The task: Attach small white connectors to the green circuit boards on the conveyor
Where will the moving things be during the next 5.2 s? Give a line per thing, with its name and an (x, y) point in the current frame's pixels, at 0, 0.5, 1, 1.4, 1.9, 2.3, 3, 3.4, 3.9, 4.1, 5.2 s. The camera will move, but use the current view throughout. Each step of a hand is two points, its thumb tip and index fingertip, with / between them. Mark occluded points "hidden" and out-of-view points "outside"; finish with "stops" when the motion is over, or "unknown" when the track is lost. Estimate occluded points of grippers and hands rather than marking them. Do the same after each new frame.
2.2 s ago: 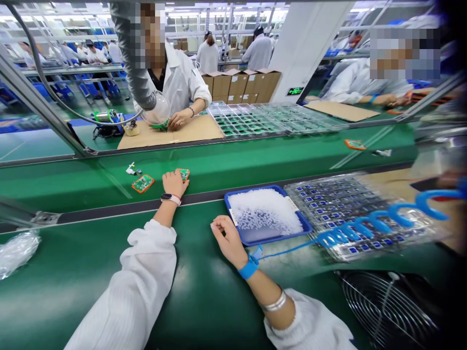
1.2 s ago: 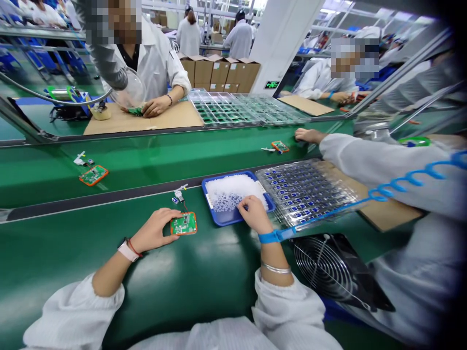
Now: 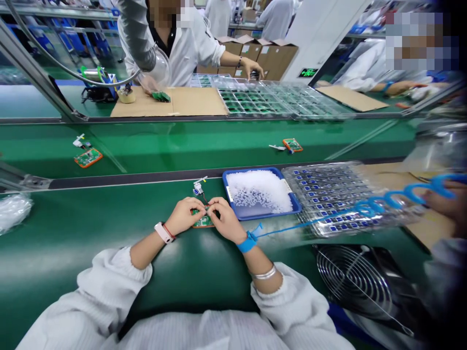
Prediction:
green circuit board in orange case: (204, 220) (203, 222) (205, 222) (206, 213) (202, 211) (201, 211) (195, 214) (196, 214) (203, 207) (188, 143) (163, 149)
left hand: (205, 211)/(206, 215) (204, 213)/(206, 217) (203, 214)/(204, 216) (206, 227)/(205, 208) (204, 222)/(203, 205) (204, 221)/(203, 203) (202, 206)/(203, 208) (200, 203)/(201, 208) (203, 211)/(202, 190) (185, 154)/(178, 144) (213, 151)/(200, 153)
right hand: (210, 211)/(210, 215) (209, 214)/(208, 218) (211, 212)/(210, 217) (266, 203)/(266, 207) (269, 206)/(269, 211) (264, 204)/(263, 208) (206, 206)/(205, 210) (206, 205)/(206, 210) (267, 195)/(265, 196) (269, 198)/(268, 201) (273, 194)/(272, 196)

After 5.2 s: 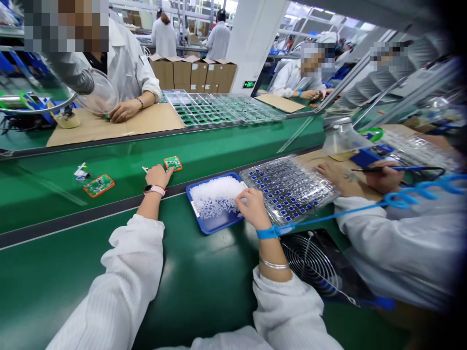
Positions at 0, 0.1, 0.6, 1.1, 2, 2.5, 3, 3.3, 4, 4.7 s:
green circuit board in orange case: (173, 164) (173, 164) (159, 167) (150, 168) (146, 256) (135, 269) (139, 263) (144, 259) (153, 254) (158, 256)
left hand: (174, 168)/(162, 172) (170, 167)/(159, 169) (149, 169)/(150, 166) (157, 171)/(144, 166) (169, 253)/(167, 231) (166, 237)/(169, 238) (164, 236)/(167, 241) (164, 236)/(167, 240) (165, 237)/(166, 235) (165, 236)/(168, 235)
right hand: (235, 199)/(235, 201) (236, 205)/(236, 208) (232, 210)/(232, 215) (232, 210)/(231, 216) (232, 210)/(233, 215) (170, 236)/(170, 243) (171, 235)/(171, 241) (172, 235)/(171, 240) (221, 215)/(221, 219) (170, 232)/(169, 236)

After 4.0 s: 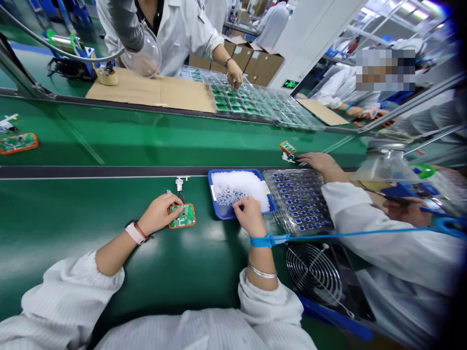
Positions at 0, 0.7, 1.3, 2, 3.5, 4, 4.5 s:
green circuit board in orange case: (182, 216) (181, 219) (181, 218) (182, 217) (160, 145) (160, 145) hidden
green circuit board in orange case: (288, 149) (288, 149) (288, 149) (288, 149) (288, 149) (288, 149) (256, 132)
right hand: (236, 205)/(235, 209) (189, 205)/(187, 209) (187, 208)/(186, 213) (190, 207)/(189, 211) (235, 197)/(236, 198) stops

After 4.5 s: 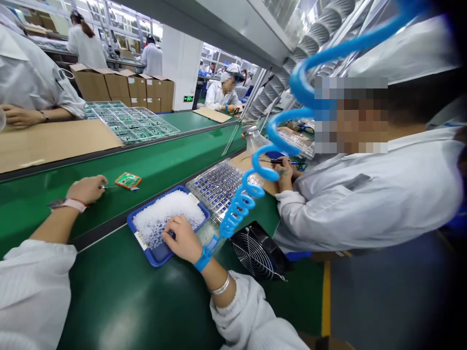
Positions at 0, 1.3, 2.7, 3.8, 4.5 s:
green circuit board in orange case: (128, 181) (94, 194) (87, 341) outside outside
left hand: (106, 186)/(105, 183) (111, 194)/(85, 191) (111, 329)/(108, 298) (110, 297)/(117, 297) (110, 295)/(113, 294)
right hand: (164, 234)/(165, 237) (165, 241)/(168, 242) (177, 232)/(177, 237) (118, 289)/(118, 297) (121, 287)/(119, 296)

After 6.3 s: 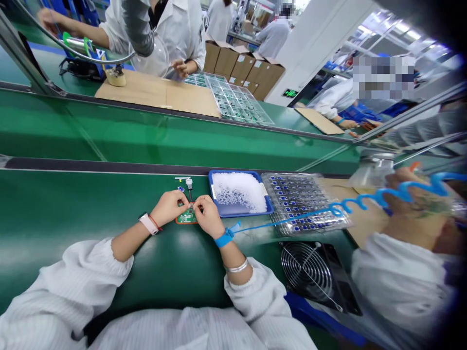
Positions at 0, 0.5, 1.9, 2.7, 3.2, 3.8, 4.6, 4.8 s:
green circuit board in orange case: (187, 215) (191, 202) (186, 156) (186, 156) (186, 156) (186, 156) hidden hidden
left hand: (189, 205)/(187, 208) (189, 208)/(187, 188) (247, 198)/(243, 199) (243, 205)/(242, 205) (244, 203)/(240, 204) (243, 196)/(239, 198) (247, 197)/(242, 198) (247, 196)/(242, 198)
right hand: (195, 207)/(194, 211) (269, 230)/(269, 233) (259, 185)/(258, 188) (260, 188)/(258, 190) stops

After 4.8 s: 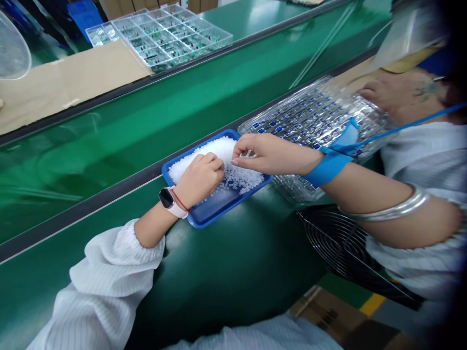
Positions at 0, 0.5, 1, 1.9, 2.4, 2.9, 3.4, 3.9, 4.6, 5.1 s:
left hand: (224, 177)/(221, 180) (222, 177)/(219, 179) (219, 180)/(220, 181) (219, 183)/(221, 181) (217, 180)/(222, 178) (219, 179)/(221, 174) (224, 192)/(220, 192) (218, 180)/(217, 181) (213, 181)/(217, 182) (212, 179)/(216, 177)

